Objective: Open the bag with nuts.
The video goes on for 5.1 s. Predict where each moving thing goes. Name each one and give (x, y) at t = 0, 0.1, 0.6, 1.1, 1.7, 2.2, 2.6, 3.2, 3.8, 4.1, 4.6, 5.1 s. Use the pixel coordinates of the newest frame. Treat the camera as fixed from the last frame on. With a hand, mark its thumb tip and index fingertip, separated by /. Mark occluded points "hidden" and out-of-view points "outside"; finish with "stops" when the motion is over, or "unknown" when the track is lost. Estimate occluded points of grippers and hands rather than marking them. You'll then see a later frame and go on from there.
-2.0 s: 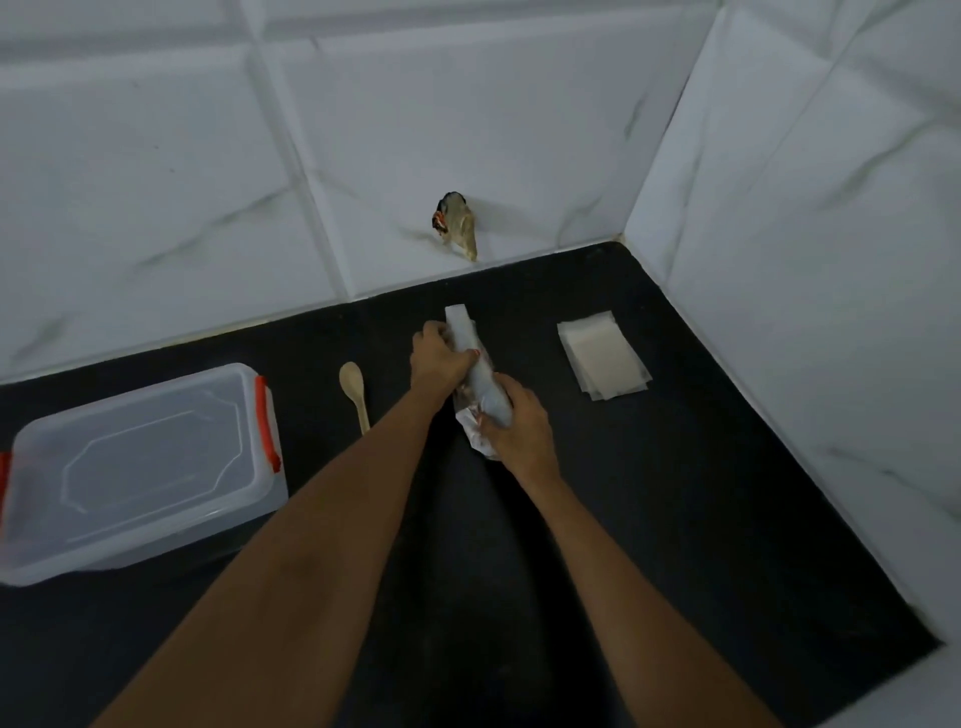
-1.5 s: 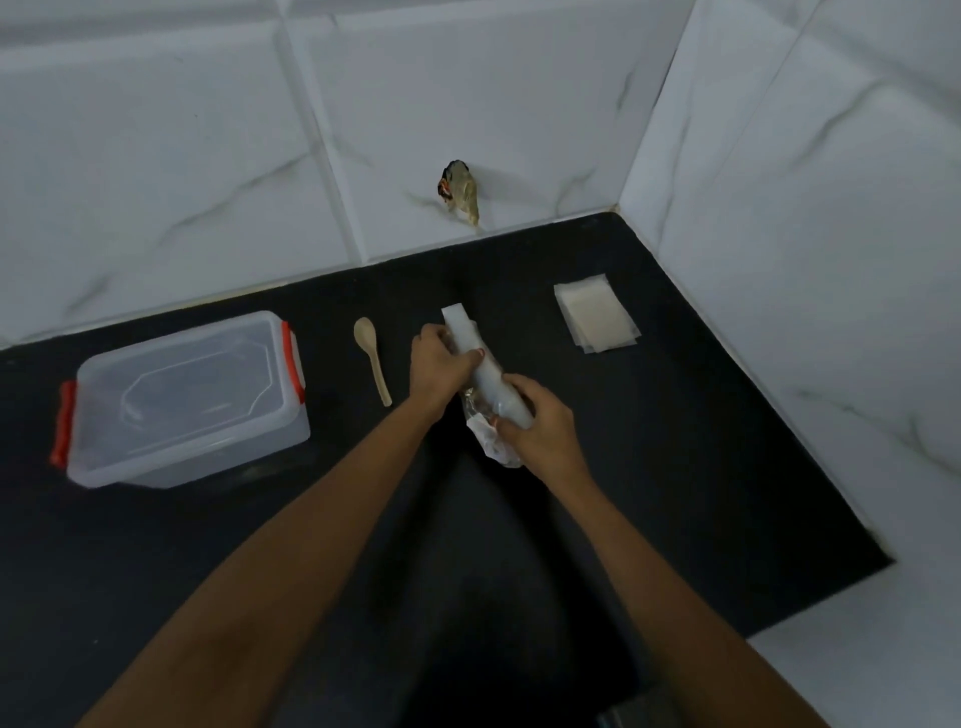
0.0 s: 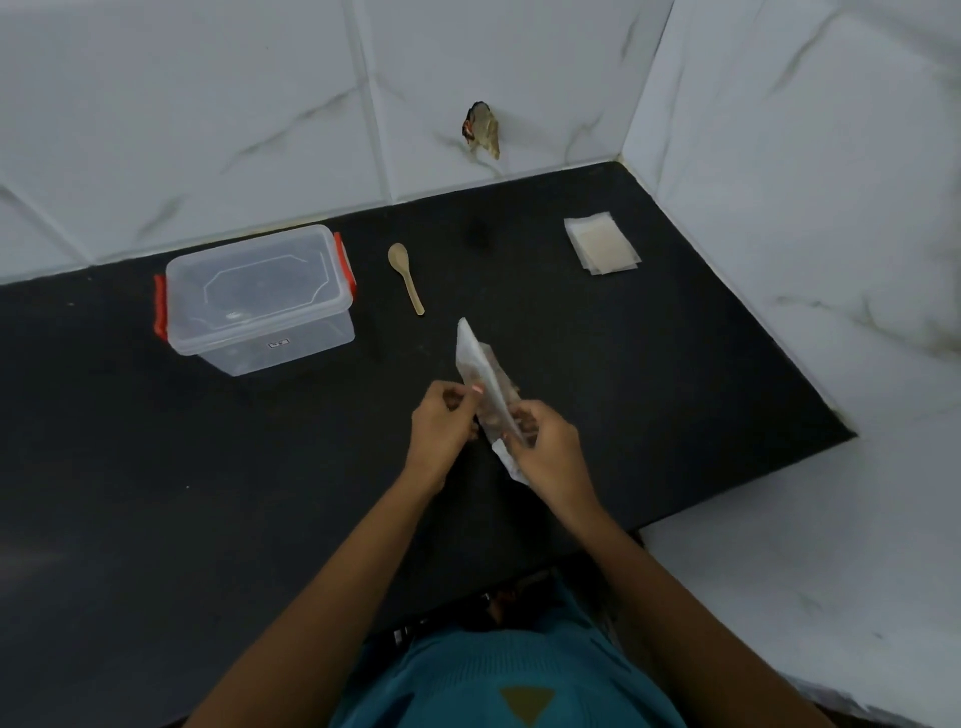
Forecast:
clear zip bag of nuts with blue seal: (491, 393) (487, 387) (494, 410) (491, 415) (487, 408) (487, 415) (490, 415) (495, 411) (490, 404) (492, 399) (501, 396) (526, 370)
left hand: (477, 385)/(471, 389) (486, 384)/(475, 389) (479, 383)/(466, 376) (475, 382)/(471, 374) (469, 370)/(474, 363) (469, 358)/(471, 361) (466, 368)/(474, 368) (473, 368)/(473, 374) (481, 365)/(472, 366) (480, 373)/(475, 376) (459, 362)/(447, 349) (455, 383)/(444, 364)
right hand: (504, 426)/(506, 405) (491, 434)/(496, 407) (495, 410)/(493, 395) (490, 405)/(496, 381) (478, 394)/(484, 372) (476, 376)/(470, 375) (465, 381)/(481, 393) (481, 373)/(481, 373) (491, 355)/(487, 363) (514, 343)/(506, 353) (536, 326)/(532, 317) (587, 259)/(580, 249)

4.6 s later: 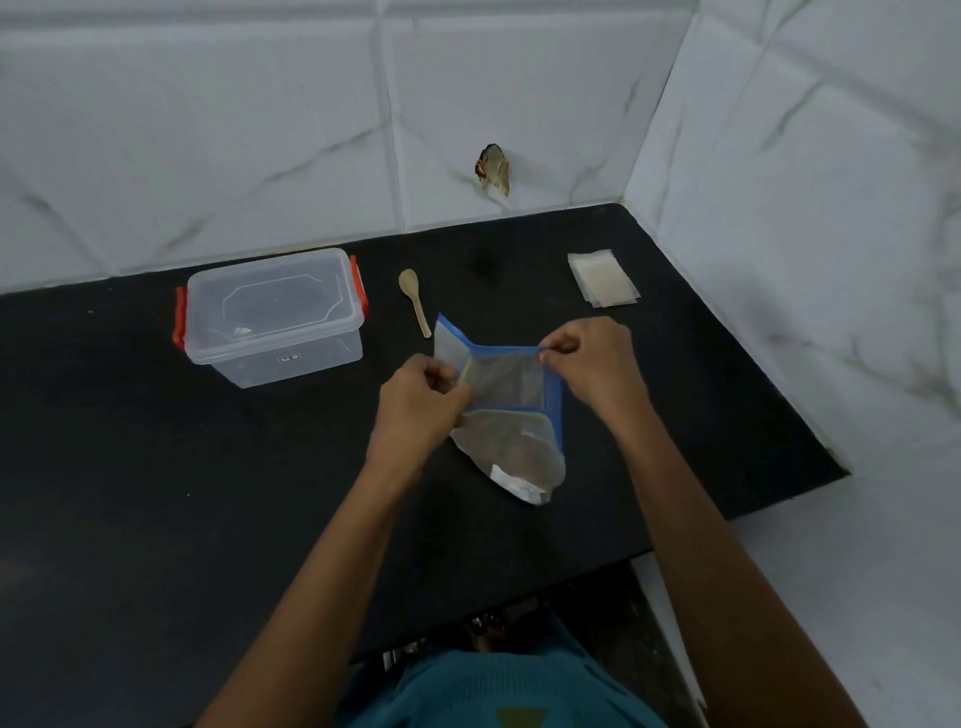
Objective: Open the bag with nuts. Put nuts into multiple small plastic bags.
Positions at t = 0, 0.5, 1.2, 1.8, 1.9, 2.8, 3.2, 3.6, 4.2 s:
clear zip bag of nuts with blue seal: (505, 416) (530, 391) (520, 398) (514, 393) (514, 398) (513, 406) (514, 402) stops
left hand: (465, 381)/(455, 367) (462, 400)/(452, 381) (459, 340)/(448, 319) (456, 348)/(465, 367) (448, 352)/(461, 368) (442, 369)/(446, 370) (434, 363)/(443, 362) (457, 373)/(456, 365) (454, 379)/(465, 373)
right hand: (541, 350)/(537, 342) (590, 290)/(584, 280) (572, 388)/(595, 360) (596, 356)/(587, 371) (598, 359)/(589, 368) (608, 376)/(601, 365) (606, 387)/(599, 371) (600, 378)/(595, 371) (600, 383)/(593, 388)

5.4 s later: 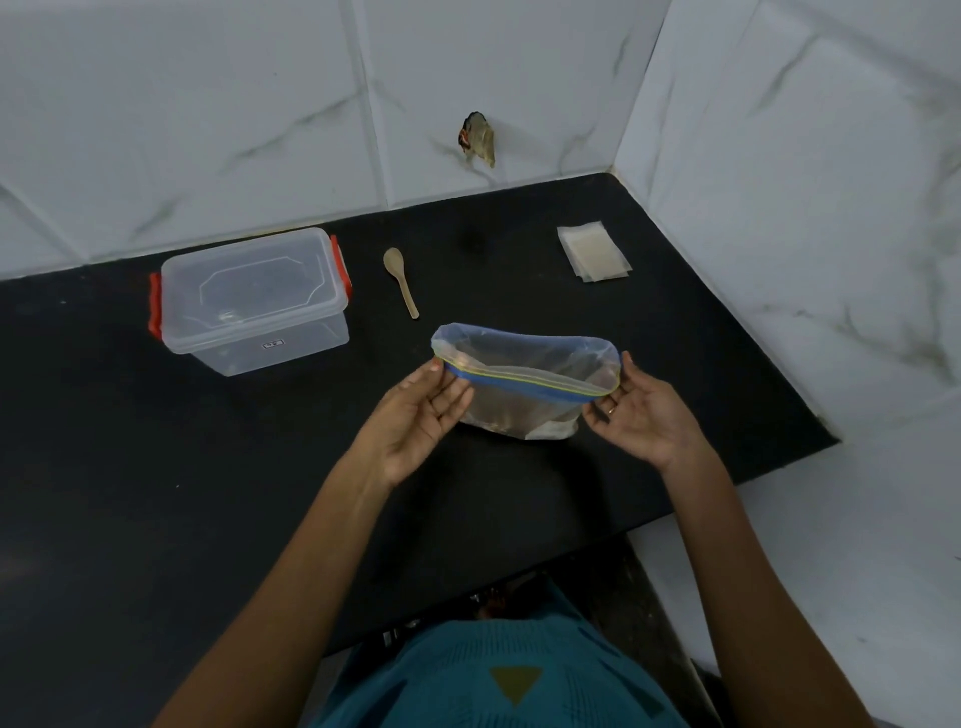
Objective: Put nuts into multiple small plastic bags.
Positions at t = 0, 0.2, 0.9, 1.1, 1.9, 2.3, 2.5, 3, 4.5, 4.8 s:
clear zip bag of nuts with blue seal: (522, 383) (520, 386) (513, 388) (513, 384) (512, 364) (513, 364) (507, 366) (507, 375) (515, 379) (515, 382)
left hand: (447, 364)/(460, 354) (444, 365)/(457, 360) (436, 332)/(413, 320) (451, 339)/(448, 322) (464, 362)/(465, 307) (447, 331)/(461, 311) (439, 316)/(434, 296) (455, 325)/(455, 301) (429, 348)/(450, 353) (454, 370)/(448, 361)
right hand: (612, 354)/(595, 357) (606, 357)/(596, 356) (600, 358)/(599, 353) (604, 351)/(614, 323) (574, 347)/(568, 300) (605, 344)/(597, 324) (588, 333)/(597, 313) (582, 338)/(566, 349) (590, 371)/(596, 359) (588, 372)/(585, 368)

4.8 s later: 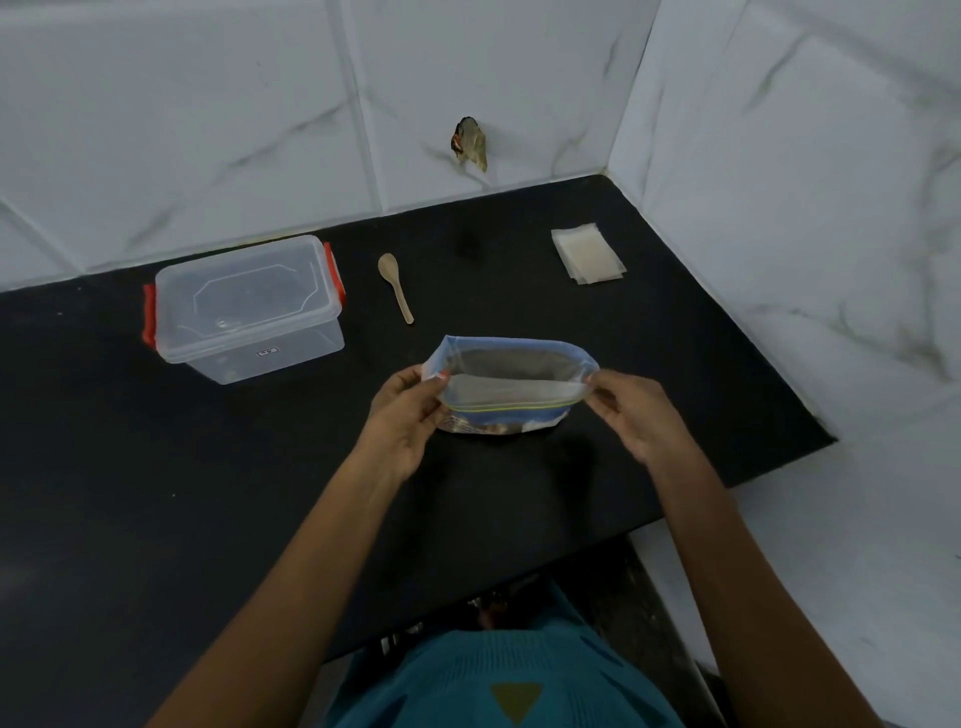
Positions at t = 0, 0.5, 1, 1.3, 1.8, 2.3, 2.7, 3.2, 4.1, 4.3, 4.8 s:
left hand: (446, 375)/(440, 366) (431, 371)/(440, 369) (426, 355)/(448, 348) (432, 367)/(451, 356) (441, 379)/(430, 360) (423, 365)/(423, 342) (447, 374)/(462, 360) (444, 388)/(472, 331) (441, 338)/(455, 335) (459, 344)/(448, 316) (461, 330)/(465, 319)
right hand: (581, 375)/(579, 371) (583, 383)/(575, 376) (583, 366)/(566, 364) (587, 373)/(570, 362) (592, 366)/(596, 367) (594, 366)/(596, 347) (587, 370)/(587, 358) (584, 391)/(568, 332) (585, 370)/(578, 363) (573, 372)/(590, 352) (565, 346)/(556, 335)

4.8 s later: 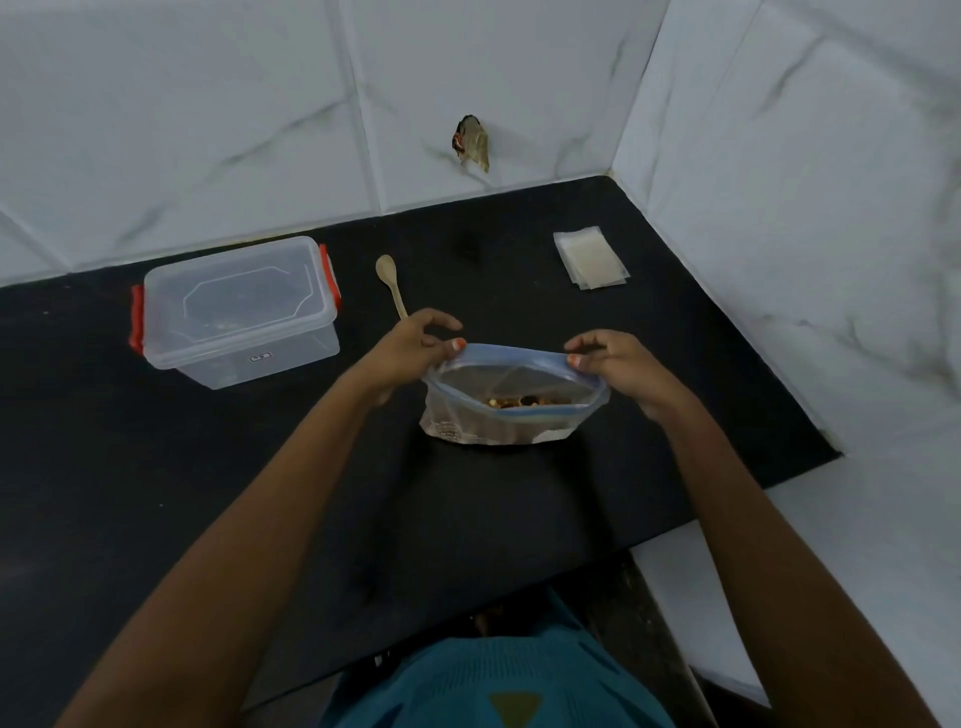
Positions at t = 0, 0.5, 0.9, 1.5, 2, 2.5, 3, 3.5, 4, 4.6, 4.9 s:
clear zip bag of nuts with blue seal: (510, 395) (509, 394) (511, 398) (510, 400) (512, 404) (513, 397) (516, 399) (514, 397) (518, 402) stops
left hand: (460, 340)/(464, 328) (449, 368)/(454, 343) (438, 372)/(434, 390) (433, 392)/(440, 386) (449, 381)/(449, 385) (443, 403)/(450, 394) (456, 387)/(464, 391) (456, 401)/(461, 396) (448, 390)/(466, 384) (457, 405)/(441, 393) (451, 384)/(441, 360)
right hand: (567, 358)/(558, 346) (574, 365)/(573, 349) (592, 380)/(596, 391) (591, 415)/(582, 400) (582, 400)/(578, 402) (594, 382)/(599, 374) (588, 384)/(588, 391) (575, 405)/(570, 398) (579, 410)/(576, 394) (574, 411)/(582, 403) (578, 390)/(592, 362)

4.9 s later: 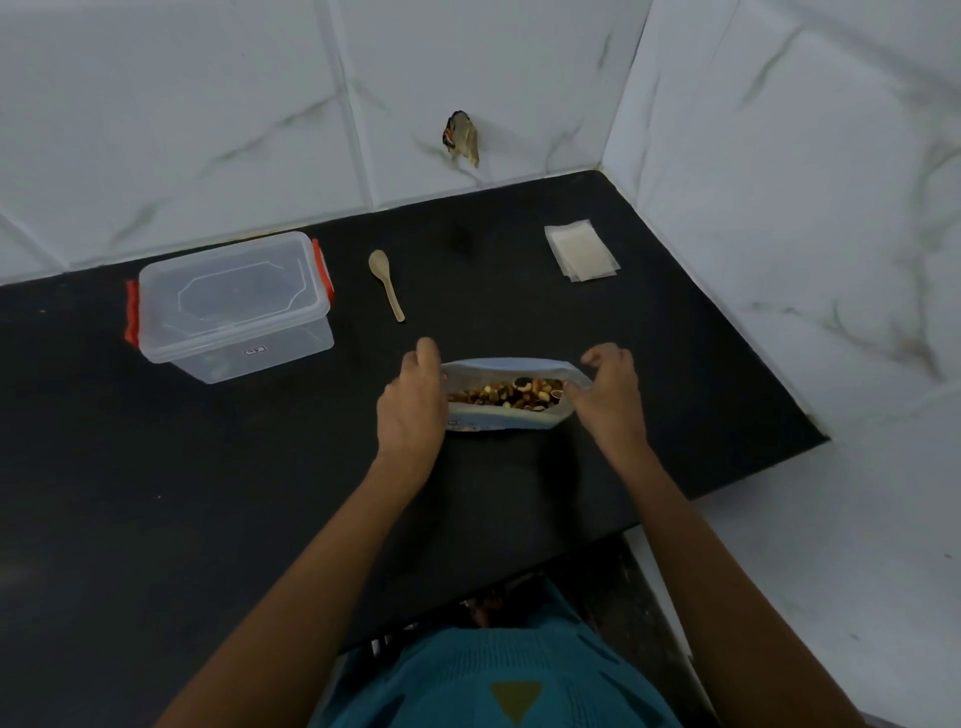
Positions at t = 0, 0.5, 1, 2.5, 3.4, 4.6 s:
left hand: (442, 372)/(432, 349) (456, 386)/(438, 345) (457, 393)/(460, 356) (459, 373)/(458, 351) (441, 381)/(449, 379) (457, 407)/(472, 397)
right hand: (568, 378)/(581, 350) (556, 395)/(547, 369) (582, 373)/(574, 362) (583, 384)/(578, 361) (597, 385)/(590, 382) (578, 410)/(561, 400)

